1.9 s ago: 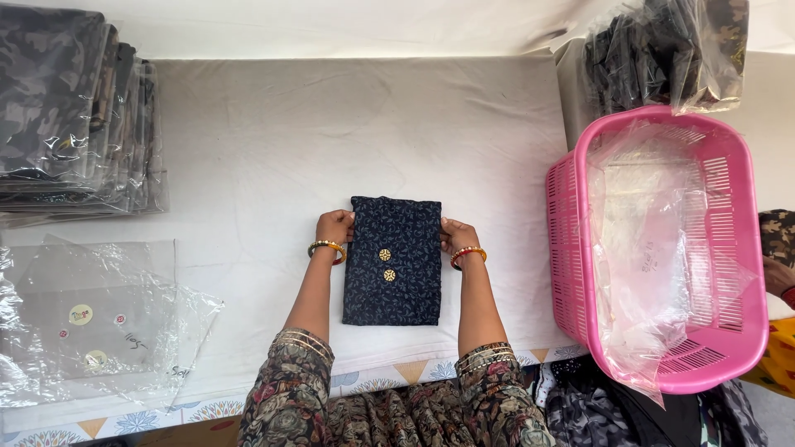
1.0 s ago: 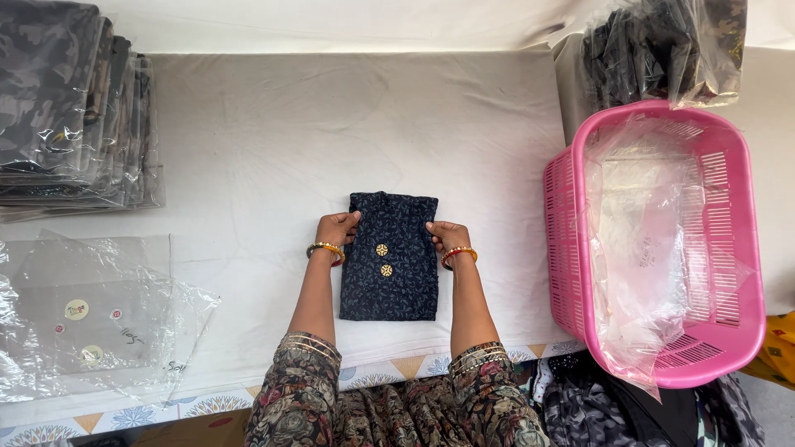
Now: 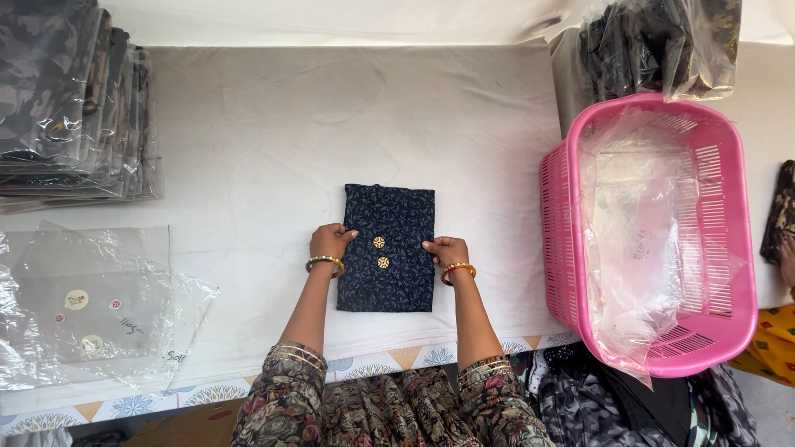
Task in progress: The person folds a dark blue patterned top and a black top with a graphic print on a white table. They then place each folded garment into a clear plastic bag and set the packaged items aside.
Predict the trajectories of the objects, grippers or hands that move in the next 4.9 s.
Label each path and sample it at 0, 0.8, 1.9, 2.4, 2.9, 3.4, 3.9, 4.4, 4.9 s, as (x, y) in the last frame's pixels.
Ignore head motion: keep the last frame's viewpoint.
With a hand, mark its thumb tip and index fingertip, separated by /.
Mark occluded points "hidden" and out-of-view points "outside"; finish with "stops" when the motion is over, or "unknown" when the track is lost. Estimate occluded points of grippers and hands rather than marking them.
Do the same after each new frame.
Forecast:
dark blue patterned top: (388, 248) (384, 243) (364, 219) (360, 232) (361, 233) (359, 219) (367, 215) (372, 224) (387, 233)
clear plastic bag with round stickers: (96, 307) (96, 307) (96, 307) (96, 307) (96, 307) (96, 307) (96, 307) (96, 307) (129, 300)
left hand: (355, 232)/(345, 236) (347, 275)/(335, 255) (336, 250)/(316, 233) (338, 251)/(328, 250) (338, 270)/(309, 248) (362, 259)/(344, 247) (247, 316)/(226, 305) (257, 301)/(239, 288) (222, 301)/(201, 287)
right hand: (423, 242)/(430, 246) (421, 274)/(430, 264) (401, 235)/(410, 217) (398, 243)/(407, 228) (401, 253)/(414, 235) (381, 251)/(386, 214) (375, 249)/(379, 230) (384, 255)/(388, 236) (400, 266)/(404, 246)

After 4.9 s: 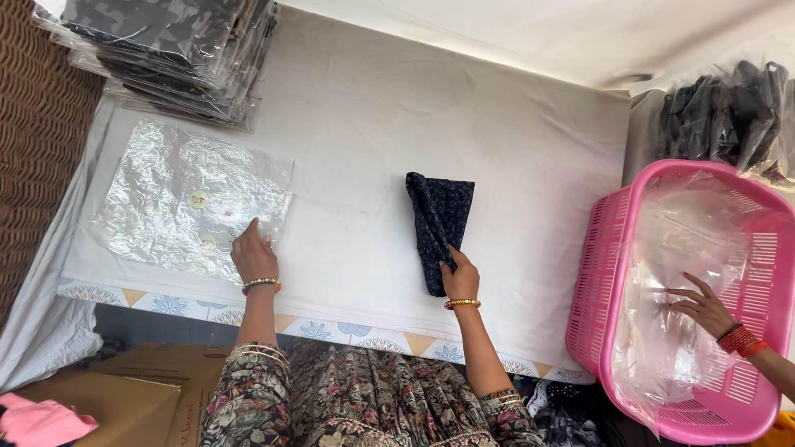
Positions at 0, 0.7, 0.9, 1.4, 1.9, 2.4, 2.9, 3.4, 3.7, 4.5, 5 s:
dark blue patterned top: (439, 228) (472, 230) (508, 231) (514, 241) (518, 238) (458, 245) (461, 245) (458, 245) (465, 243) (502, 241) (461, 241)
plain clear plastic bag: hidden hidden (336, 182) (371, 177) (374, 190) (384, 188) (384, 188) (384, 188) (384, 188) (372, 170) (379, 173)
clear plastic bag with round stickers: (205, 205) (256, 176) (355, 183) (385, 189) (403, 196) (385, 188) (390, 180) (236, 227) (216, 218) stops
left hand: (272, 239)/(259, 220) (313, 203)/(311, 203) (395, 236)/(395, 228) (384, 222)/(379, 225) (384, 231)/(378, 221) (326, 210)/(313, 197) (356, 215)/(368, 197) (208, 239)/(204, 230) (313, 233)/(311, 221) (392, 243)/(400, 231) (405, 260)/(409, 248)
right hand: (442, 262)/(451, 246) (471, 266)/(478, 247) (496, 268)/(506, 253) (504, 278)/(513, 263) (503, 277)/(513, 262) (469, 290)/(469, 265) (471, 289)/(472, 264) (470, 289)/(470, 264) (474, 286)/(477, 262) (497, 284)/(505, 266) (471, 291)/(472, 268)

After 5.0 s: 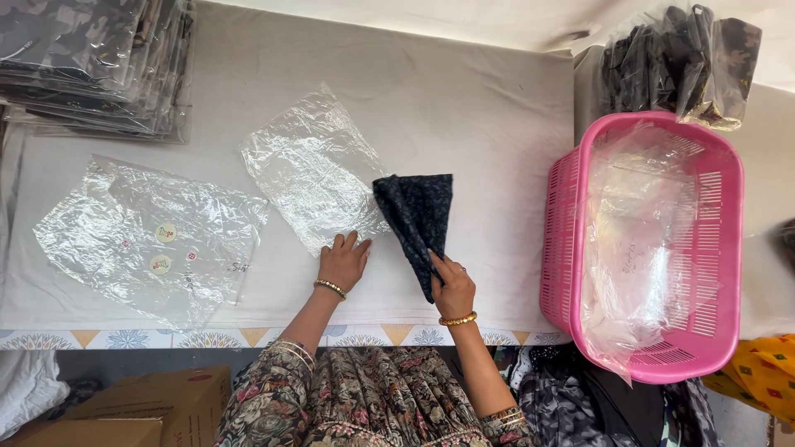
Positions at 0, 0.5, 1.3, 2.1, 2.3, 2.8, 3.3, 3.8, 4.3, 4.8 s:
dark blue patterned top: (419, 226) (401, 236) (390, 240) (391, 244) (379, 235) (364, 204) (367, 210) (366, 205) (367, 204) (362, 197)
plain clear plastic bag: (318, 171) (315, 169) (323, 171) (358, 196) (369, 203) (372, 198) (361, 196) stops
left hand: (366, 254)/(369, 241) (345, 238)/(345, 224) (344, 210)/(356, 194) (378, 246)/(411, 222) (385, 257)/(422, 234) (386, 253)/(419, 238) (373, 261)/(391, 237) (380, 287)/(395, 261) (375, 313)/(381, 282) (371, 318)/(383, 285)
right hand: (436, 274)/(433, 251) (431, 281)/(420, 257) (426, 283)/(411, 268) (411, 283)/(402, 262) (408, 281)/(397, 264) (389, 246)/(387, 233) (371, 283)/(369, 254) (369, 269)/(356, 246) (379, 246)/(367, 217) (384, 243)/(357, 210)

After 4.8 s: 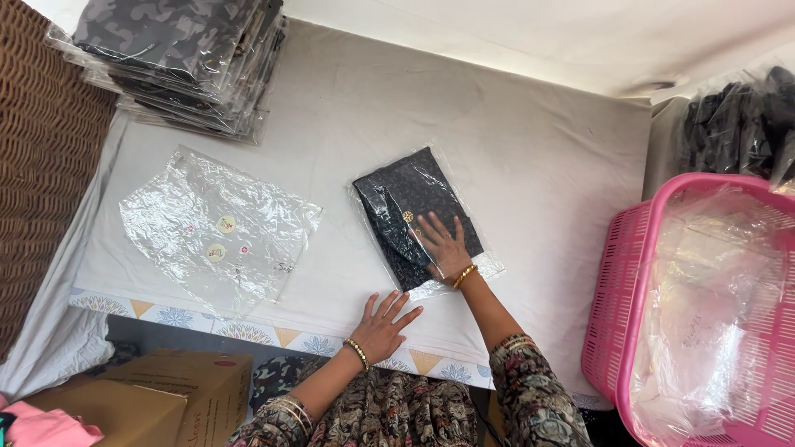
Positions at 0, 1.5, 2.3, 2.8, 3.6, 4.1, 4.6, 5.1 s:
dark blue patterned top: (416, 217) (415, 216) (415, 218) (414, 215) (411, 222) (413, 181) (511, 156) (604, 123)
plain clear plastic bag: (419, 219) (417, 221) (415, 221) (414, 216) (411, 223) (412, 182) (510, 157) (604, 123)
left hand: (403, 337)/(421, 307) (399, 284)/(396, 289) (381, 279)/(382, 281) (370, 265)/(370, 270) (376, 268)/(363, 256) (371, 221)/(359, 209) (462, 189)/(455, 174) (557, 154)/(549, 137)
right hand: (429, 266)/(410, 230) (480, 248)/(484, 247) (477, 260)/(480, 260) (475, 262)/(482, 255) (450, 270)/(468, 257) (444, 237)/(460, 229) (532, 215)/(552, 212) (623, 187)/(648, 193)

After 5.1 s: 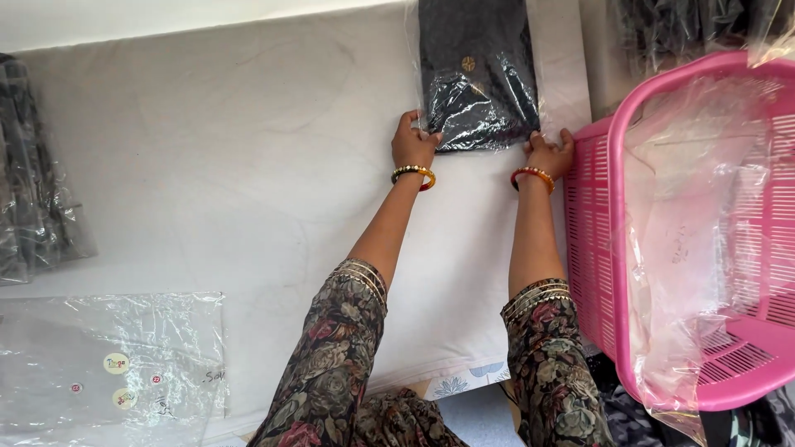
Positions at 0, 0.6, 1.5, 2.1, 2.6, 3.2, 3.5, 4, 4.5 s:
dark blue patterned top: (478, 72) (473, 71) (472, 79) (465, 85) (491, 87) (500, 116) stops
plain clear plastic bag: (478, 73) (473, 72) (472, 81) (465, 86) (491, 89) (500, 117) stops
pink plastic basket: (702, 232) (702, 232) (702, 232) (702, 232) (702, 232) (702, 232) (678, 247) (677, 260) (650, 261)
left hand: (439, 137)/(421, 117) (439, 138)/(420, 114) (322, 396)/(308, 368) (311, 418)/(300, 394) (320, 402)/(314, 381) (337, 382)/(332, 360) (362, 383)/(360, 362) (364, 389)/(363, 369) (321, 357)/(332, 372)
right hand: (532, 136)/(562, 129) (500, 143)/(529, 146) (493, 173)/(503, 170) (498, 132)/(492, 143) (520, 138)/(515, 141) (568, 335)/(574, 337) (682, 397)/(770, 426) (691, 405)/(734, 409) (657, 376)/(670, 370)

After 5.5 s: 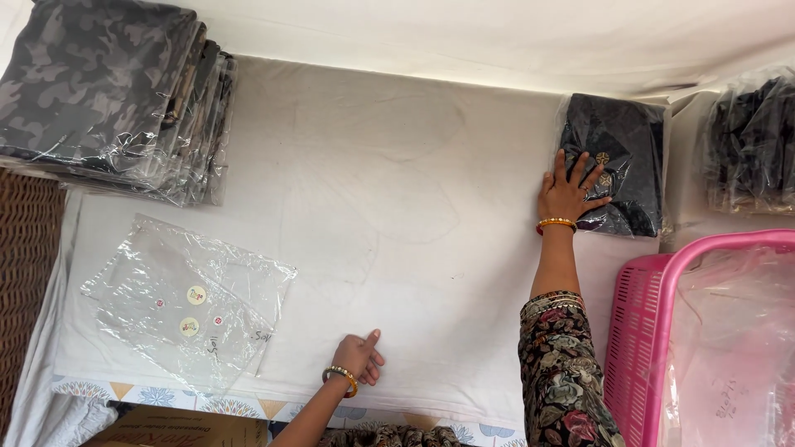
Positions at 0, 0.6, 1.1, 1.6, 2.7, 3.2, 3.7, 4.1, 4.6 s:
dark blue patterned top: (611, 165) (610, 162) (601, 183) stops
plain clear plastic bag: (611, 166) (610, 164) (601, 184) stops
left hand: (379, 329)/(378, 364) (378, 330)/(379, 363) (376, 329)/(378, 361) (331, 366)/(332, 377) unknown
right hand: (546, 172)/(560, 150) (548, 209)/(558, 176) (485, 255)/(502, 232) (415, 334)/(420, 303) (413, 346)/(419, 307) (408, 353)/(415, 314) (406, 352)/(411, 314) (407, 353)/(410, 316) (409, 357)/(409, 322)

